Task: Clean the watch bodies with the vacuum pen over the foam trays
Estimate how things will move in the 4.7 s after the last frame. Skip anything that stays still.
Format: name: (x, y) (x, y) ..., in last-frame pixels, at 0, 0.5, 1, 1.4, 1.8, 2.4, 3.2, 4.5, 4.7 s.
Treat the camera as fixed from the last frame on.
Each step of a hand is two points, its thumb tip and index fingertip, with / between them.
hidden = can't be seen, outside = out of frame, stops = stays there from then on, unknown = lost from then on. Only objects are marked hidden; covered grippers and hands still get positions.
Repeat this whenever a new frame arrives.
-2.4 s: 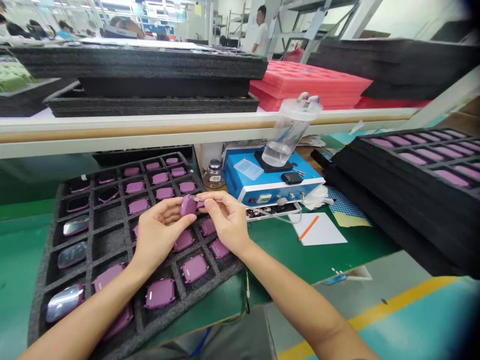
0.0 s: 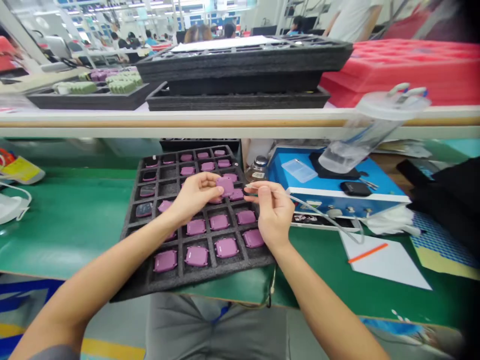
vacuum pen with hose: (264, 192) (254, 193) (254, 194) (254, 195) (250, 190) (253, 187) (253, 188) (251, 189) (259, 195)
purple watch body: (225, 186) (233, 190) (233, 192) (233, 192) (231, 188) (233, 186) (234, 186) (231, 188) (232, 191)
left hand: (228, 190)/(223, 181) (239, 199)/(234, 188) (239, 200)/(234, 189) (239, 201)/(234, 188) (237, 196)/(234, 185) (237, 195)/(232, 184) (239, 194)/(233, 183) (238, 194)/(233, 184) (230, 194)/(232, 184)
right hand: (263, 185)/(253, 187) (249, 193)/(241, 191) (248, 194)/(242, 191) (248, 194)/(242, 191) (247, 191)/(240, 188) (247, 187)/(240, 185) (248, 186)/(239, 186) (247, 187)/(240, 187) (252, 191)/(245, 190)

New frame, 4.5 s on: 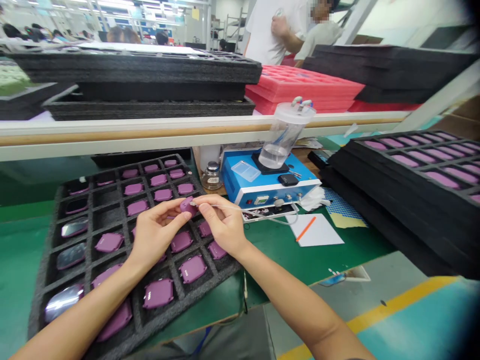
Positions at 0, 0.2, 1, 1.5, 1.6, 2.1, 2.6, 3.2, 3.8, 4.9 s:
vacuum pen with hose: (207, 205) (217, 209) (215, 212) (213, 204) (219, 199) (211, 206) (207, 212) stops
purple watch body: (187, 206) (190, 209) (113, 219) stops
purple watch body: (105, 180) (105, 180) (115, 186) (121, 190) (158, 201) (189, 214) (186, 217) (186, 217) (186, 216) (189, 214)
left hand: (195, 213)/(189, 201) (187, 214)/(189, 202) (107, 193)/(110, 186) (119, 187)/(122, 179) (147, 198)/(153, 189) (187, 216)/(187, 209) (187, 220)/(188, 210) (186, 219)/(188, 209) (185, 220)/(188, 208) (189, 216)/(188, 206)
right hand: (202, 204)/(195, 205) (208, 207)/(202, 206) (206, 210)/(201, 210) (210, 199)/(201, 200) (211, 195)/(206, 194) (205, 204)/(199, 204) (201, 212)/(195, 211) stops

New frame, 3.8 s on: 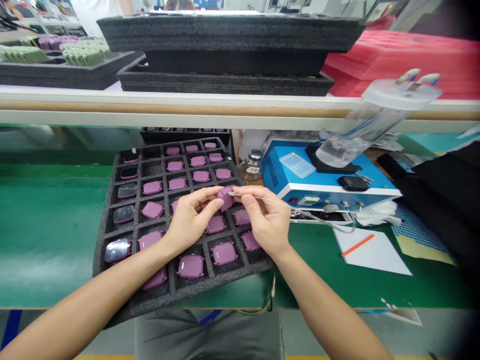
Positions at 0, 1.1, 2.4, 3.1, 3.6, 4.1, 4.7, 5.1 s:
vacuum pen with hose: (250, 197) (253, 195) (252, 194) (253, 194) (257, 200) (253, 203) (260, 200) (258, 192)
purple watch body: (226, 197) (228, 196) (228, 196) (229, 195) (181, 174) (153, 172) stops
purple watch body: (118, 250) (118, 250) (118, 250) (118, 250) (118, 250) (118, 250) (185, 203) (228, 187)
left hand: (225, 200)/(227, 190) (230, 197)/(227, 187) (229, 198)/(227, 187) (231, 198)/(227, 188) (178, 168)/(187, 160) (138, 180)/(144, 173) (182, 213)/(185, 201) (231, 192)/(223, 184)
right hand: (245, 196)/(237, 193) (246, 194)/(238, 191) (245, 193)/(237, 192) (245, 193)/(237, 191) (248, 196)/(242, 195) (245, 200)/(240, 201) (254, 195)/(250, 193) (251, 192)/(244, 190)

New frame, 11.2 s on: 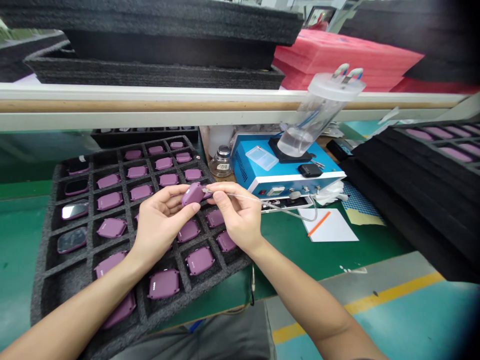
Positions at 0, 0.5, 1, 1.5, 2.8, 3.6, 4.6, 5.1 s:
vacuum pen with hose: (222, 193) (222, 193) (234, 197) (223, 207) (222, 207) (227, 192) (222, 196) (222, 196)
purple watch body: (193, 194) (193, 194) (193, 182) (88, 332) (72, 346) hidden hidden hidden
purple watch body: (72, 240) (72, 240) (72, 240) (72, 240) (73, 251) (202, 200) (193, 200) (192, 199)
left hand: (203, 204)/(194, 189) (203, 204)/(194, 189) (199, 196)/(192, 181) outside/(80, 335) (87, 250)/(95, 230) (210, 205)/(202, 183) (202, 203)/(194, 196) (201, 203)/(193, 195)
right hand: (215, 194)/(209, 190) (215, 194)/(208, 191) (227, 197)/(220, 193) (216, 206)/(212, 205) (215, 204)/(213, 202) (225, 191)/(215, 190) (220, 195)/(212, 193) (220, 194)/(212, 193)

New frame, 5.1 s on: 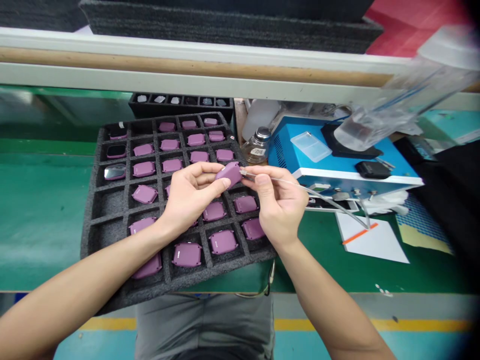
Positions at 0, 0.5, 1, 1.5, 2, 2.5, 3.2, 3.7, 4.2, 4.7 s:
vacuum pen with hose: (262, 177) (259, 173) (263, 171) (262, 170) (264, 171) (263, 171) (263, 171) (263, 171) (265, 171) (262, 187)
purple watch body: (229, 175) (229, 171) (232, 169) (231, 168) (232, 169) (232, 169) (232, 168) (232, 169) (234, 169) (145, 123)
left hand: (237, 181)/(227, 172) (238, 181)/(227, 167) (238, 179)/(226, 164) (238, 179)/(226, 164) (239, 179)/(227, 165) (239, 179)/(227, 165) (239, 179)/(227, 165) (240, 179)/(227, 165) (238, 180)/(228, 166) (134, 131)/(139, 120)
right hand: (260, 175)/(249, 172) (258, 172)/(249, 168) (260, 169)/(251, 165) (258, 169)/(250, 165) (259, 169)/(250, 166) (260, 168)/(250, 166) (258, 170)/(249, 166) (259, 170)/(249, 166) (259, 168)/(249, 165) (256, 183)/(248, 179)

